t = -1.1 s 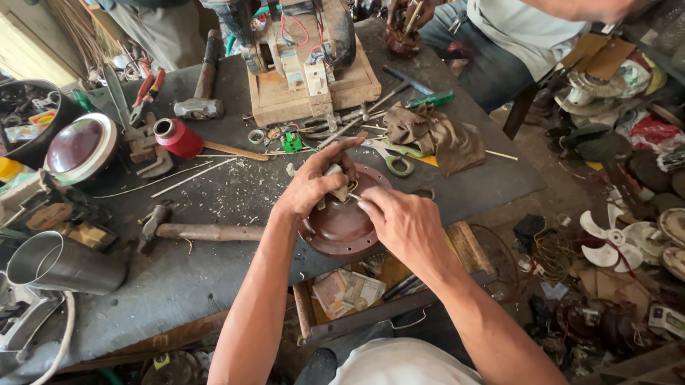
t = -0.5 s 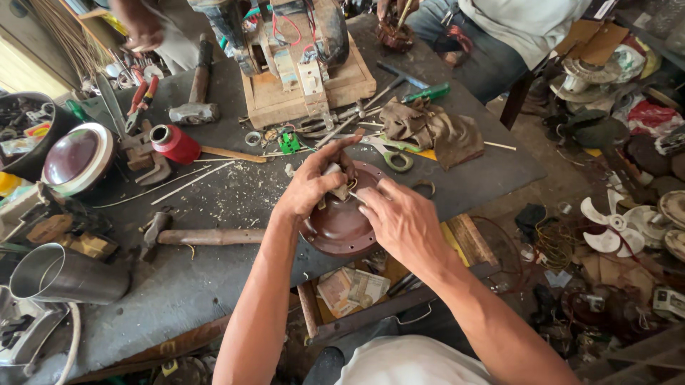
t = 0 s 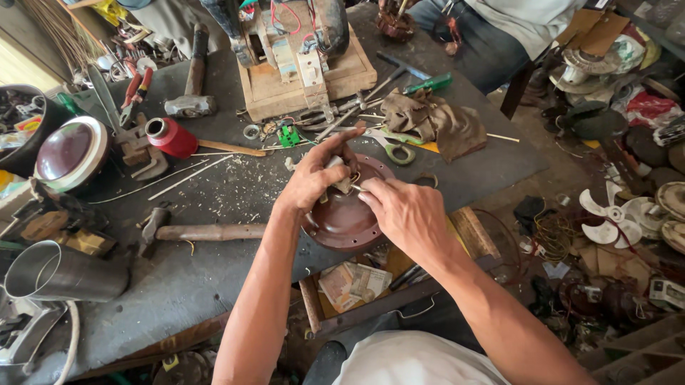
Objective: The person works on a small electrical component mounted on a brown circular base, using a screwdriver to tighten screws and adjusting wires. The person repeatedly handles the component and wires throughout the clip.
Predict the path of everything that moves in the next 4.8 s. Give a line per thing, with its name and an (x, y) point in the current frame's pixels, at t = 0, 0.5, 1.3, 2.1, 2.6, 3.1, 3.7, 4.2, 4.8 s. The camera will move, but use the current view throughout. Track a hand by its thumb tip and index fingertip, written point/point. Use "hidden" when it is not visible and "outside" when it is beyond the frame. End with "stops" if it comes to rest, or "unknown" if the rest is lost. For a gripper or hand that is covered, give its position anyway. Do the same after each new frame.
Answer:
small yellow and red screwdriver: (364, 191) (363, 193) (363, 193) (362, 194) (364, 192) (364, 193) (362, 192) (419, 168) (426, 155)
left hand: (346, 174)/(362, 132) (348, 175)/(361, 132) (347, 176)/(361, 132) (346, 176)/(360, 134) (347, 177)/(360, 133) (348, 177)/(359, 132) (348, 177)/(360, 132) (354, 181)/(349, 127) (353, 202)/(323, 127)
right hand: (362, 194)/(369, 189) (361, 196)/(368, 192) (362, 195)/(369, 188) (362, 195)/(372, 184) (367, 194)/(370, 192) (362, 197)/(371, 185) (362, 193)/(364, 192) (414, 172)/(418, 159) (420, 172)/(417, 159)

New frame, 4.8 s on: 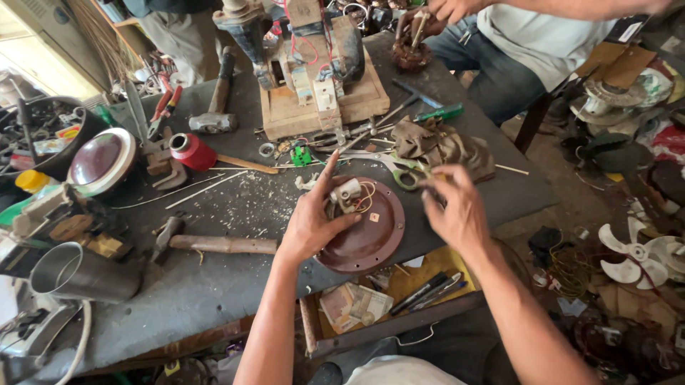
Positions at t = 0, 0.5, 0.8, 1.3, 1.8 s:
small yellow and red screwdriver: (432, 180) (416, 175) (406, 213) (372, 221) (378, 214)
left hand: (358, 221)/(334, 148) (364, 223)/(333, 152) (365, 222)/(330, 152) (363, 218)/(322, 151) (368, 223)/(321, 153)
right hand: (426, 195)/(424, 183) (411, 179)/(406, 164) (396, 217)/(400, 204) (371, 228)/(369, 209) (372, 217)/(385, 221)

